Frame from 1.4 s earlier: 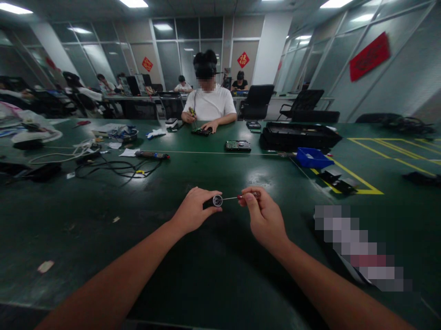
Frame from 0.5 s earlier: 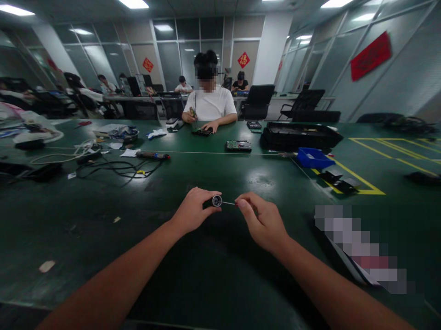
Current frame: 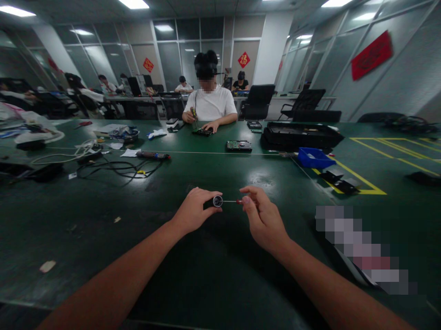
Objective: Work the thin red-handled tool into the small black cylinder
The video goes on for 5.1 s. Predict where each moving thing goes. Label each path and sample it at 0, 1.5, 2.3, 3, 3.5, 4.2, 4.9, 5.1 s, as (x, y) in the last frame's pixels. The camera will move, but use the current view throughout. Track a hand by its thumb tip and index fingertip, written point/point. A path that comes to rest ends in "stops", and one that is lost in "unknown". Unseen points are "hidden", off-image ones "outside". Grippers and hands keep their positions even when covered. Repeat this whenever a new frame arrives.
small round black insert: (218, 201) (219, 206) (221, 219) (223, 211) (224, 206) (225, 208) (213, 195) (214, 196)
left hand: (221, 208)/(222, 195) (220, 212)/(224, 199) (218, 203)/(218, 190) (219, 204)/(220, 191) (226, 212)/(230, 201) (226, 215)/(230, 203) (216, 202)/(217, 189) (216, 202)/(217, 189)
right hand: (244, 197)/(240, 192) (243, 197)/(240, 199) (245, 195)/(240, 194) (224, 221)/(223, 220) (227, 206)/(224, 204) (230, 204)/(231, 197) (242, 199)/(239, 194) (246, 198)/(242, 189)

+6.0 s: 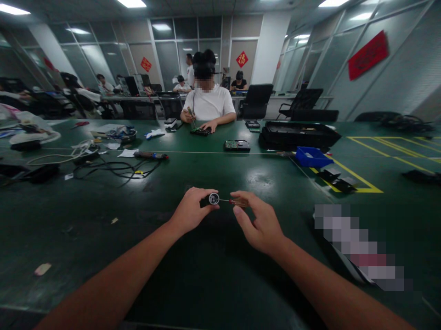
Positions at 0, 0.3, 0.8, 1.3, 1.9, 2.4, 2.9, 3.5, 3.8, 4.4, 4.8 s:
thin red-handled screwdriver: (234, 202) (235, 199) (239, 194) (235, 203) (236, 197) (238, 195) (237, 204) (232, 204) (230, 205) (236, 199) (240, 197)
right hand: (236, 207)/(230, 194) (240, 201)/(236, 190) (250, 188)/(245, 188) (233, 204)/(242, 213) (242, 197)/(237, 191) (247, 191)/(241, 192) (231, 202)/(238, 208) (232, 210)/(227, 203) (233, 206)/(225, 206) (243, 194)/(237, 195) (252, 188)/(245, 191)

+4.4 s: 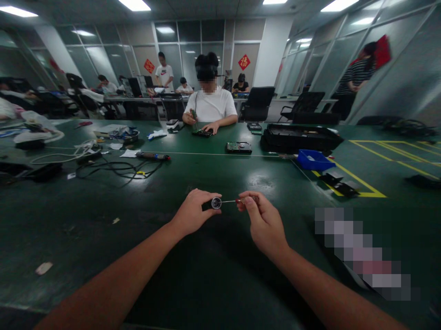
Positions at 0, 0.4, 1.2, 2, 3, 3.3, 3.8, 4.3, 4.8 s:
right hand: (246, 196)/(239, 197) (254, 191)/(247, 193) (236, 203)/(245, 213) (232, 214)/(230, 199) (249, 194)/(243, 196) (237, 203)/(242, 211) (234, 207)/(236, 207) (244, 198)/(241, 197) (252, 192)/(246, 194)

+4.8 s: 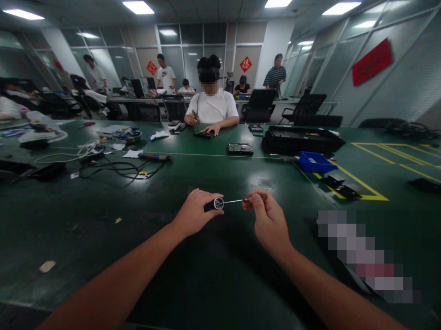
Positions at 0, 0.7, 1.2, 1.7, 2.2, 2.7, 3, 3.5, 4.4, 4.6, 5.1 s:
thin red-handled screwdriver: (243, 200) (240, 207) (239, 202) (243, 199) (242, 200) (242, 201) (241, 202) (240, 211) (240, 201) stops
right hand: (254, 193)/(248, 196) (238, 207)/(239, 205) (248, 199)/(242, 197) (256, 191)/(249, 194) (252, 196)/(247, 195) (251, 197)/(245, 196) (247, 198)/(243, 197) (235, 208)/(249, 222) (250, 196)/(244, 196) (256, 190)/(249, 195) (252, 195)/(247, 196)

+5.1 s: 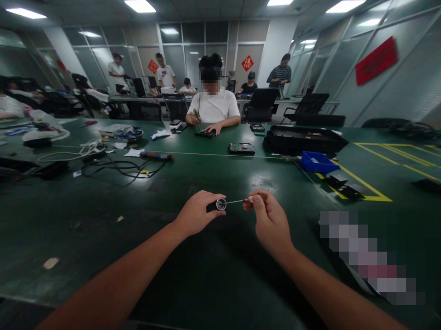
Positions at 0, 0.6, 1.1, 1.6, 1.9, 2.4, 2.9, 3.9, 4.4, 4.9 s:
thin red-handled screwdriver: (245, 200) (243, 206) (242, 202) (246, 200) (242, 203) (243, 209) (241, 202) (243, 208) (238, 211) (239, 207)
right hand: (254, 195)/(249, 196) (243, 206)/(244, 207) (249, 197)/(244, 197) (258, 193)/(252, 196) (247, 200)/(244, 198) (239, 207)/(246, 213) (248, 201)/(244, 197) (240, 205)/(247, 210) (234, 214)/(240, 213) (242, 209)/(237, 199)

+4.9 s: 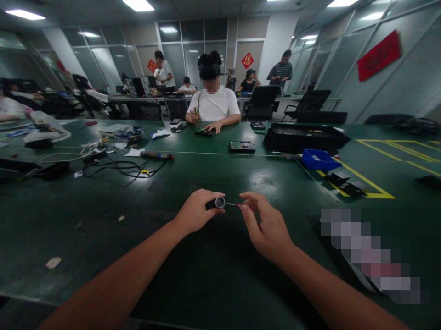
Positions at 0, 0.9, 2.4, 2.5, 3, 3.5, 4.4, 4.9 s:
right hand: (243, 207)/(238, 198) (248, 197)/(245, 197) (242, 200)/(247, 205) (242, 200)/(250, 210) (238, 207)/(241, 211) (244, 205)/(237, 195) (253, 192)/(247, 194) (250, 196)/(245, 196)

